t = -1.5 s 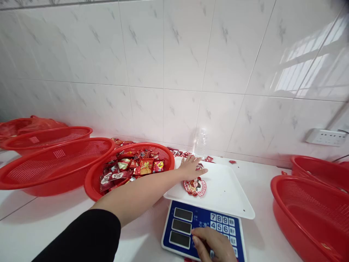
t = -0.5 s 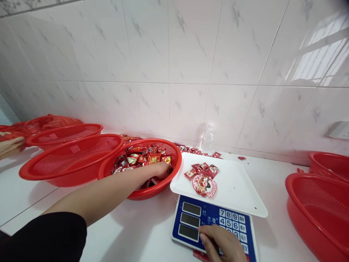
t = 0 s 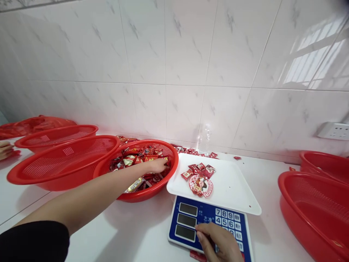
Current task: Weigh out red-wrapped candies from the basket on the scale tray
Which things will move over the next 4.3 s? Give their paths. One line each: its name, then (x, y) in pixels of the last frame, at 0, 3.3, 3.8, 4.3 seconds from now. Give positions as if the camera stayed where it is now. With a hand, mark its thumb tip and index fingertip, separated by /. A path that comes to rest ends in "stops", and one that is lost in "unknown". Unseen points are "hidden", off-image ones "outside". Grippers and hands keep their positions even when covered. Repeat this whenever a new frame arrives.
round pink and white candy packet: (201, 186) (153, 141) hidden hidden
left hand: (169, 167)/(170, 167) (149, 139)/(150, 129) unknown

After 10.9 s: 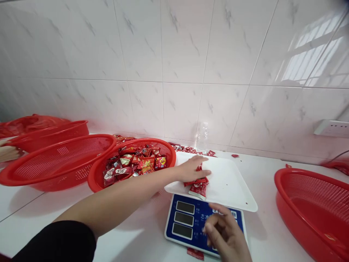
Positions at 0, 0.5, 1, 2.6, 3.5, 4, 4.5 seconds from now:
red and yellow square snack packet: (198, 180) (192, 176) stops
left hand: (211, 173)/(208, 160) (164, 160)/(164, 156) (154, 172)/(157, 167) (155, 184)/(162, 180) stops
right hand: (208, 221)/(209, 206) (260, 184)/(257, 177) (258, 179)/(261, 178) (222, 180)/(219, 173) (177, 169)/(173, 159) unknown

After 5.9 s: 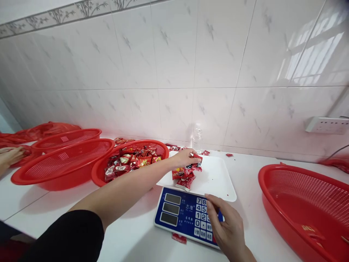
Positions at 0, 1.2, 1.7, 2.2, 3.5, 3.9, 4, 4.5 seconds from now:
handful of red candy packets: (195, 162) (150, 192) (151, 192) (151, 194) (153, 196) (156, 202) (158, 203) (175, 192)
left hand: (203, 162)/(199, 158) (154, 177)/(159, 175) (154, 177)/(160, 176) (154, 178)/(161, 178) (158, 180)/(163, 180) (162, 184)/(165, 182) (162, 185)/(166, 182) (165, 203)/(170, 181)
right hand: (210, 206)/(207, 197) (177, 195)/(170, 178) unknown

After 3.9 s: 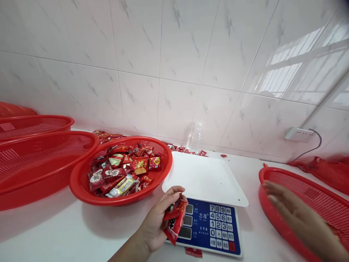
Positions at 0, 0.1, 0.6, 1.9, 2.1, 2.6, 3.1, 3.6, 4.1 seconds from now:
handful of red candy packets: (176, 217) (180, 219) (198, 203) hidden hidden hidden hidden hidden hidden
bunch of red patterned candies: hidden hidden hidden hidden hidden hidden (178, 153) (188, 176) (189, 176)
left hand: (180, 194)/(182, 191) (182, 196)/(183, 191) (192, 219)/(189, 189) (150, 184)/(154, 179) (145, 192)/(151, 183) (148, 181)/(153, 177) (182, 160)/(180, 155) (187, 175)/(188, 165) (190, 174)/(192, 169)
right hand: (260, 204)/(253, 188) (239, 217)/(229, 197) (198, 210)/(192, 200) (211, 208)/(206, 198) (212, 208)/(208, 201) (215, 207)/(211, 200) stops

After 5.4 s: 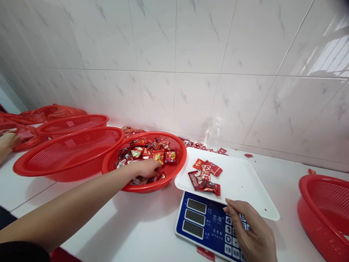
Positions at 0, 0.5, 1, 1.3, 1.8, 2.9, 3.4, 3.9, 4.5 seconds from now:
red candy with white dotted ends: hidden hidden (161, 156) (174, 156) (227, 218) (217, 214) (198, 193) (182, 177) (181, 174)
left hand: (158, 175)/(157, 174) (160, 171)/(158, 173) (163, 157)/(160, 160) (178, 152)/(175, 158) (235, 220)/(228, 203) (221, 217)/(220, 227) unknown
right hand: (231, 212)/(226, 202) (231, 211)/(226, 202) (231, 213)/(225, 203) (229, 217)/(223, 206) (234, 215)/(234, 231) (222, 221)/(224, 242) (222, 204)/(217, 199) (221, 182)/(213, 177) (203, 175)/(201, 163)

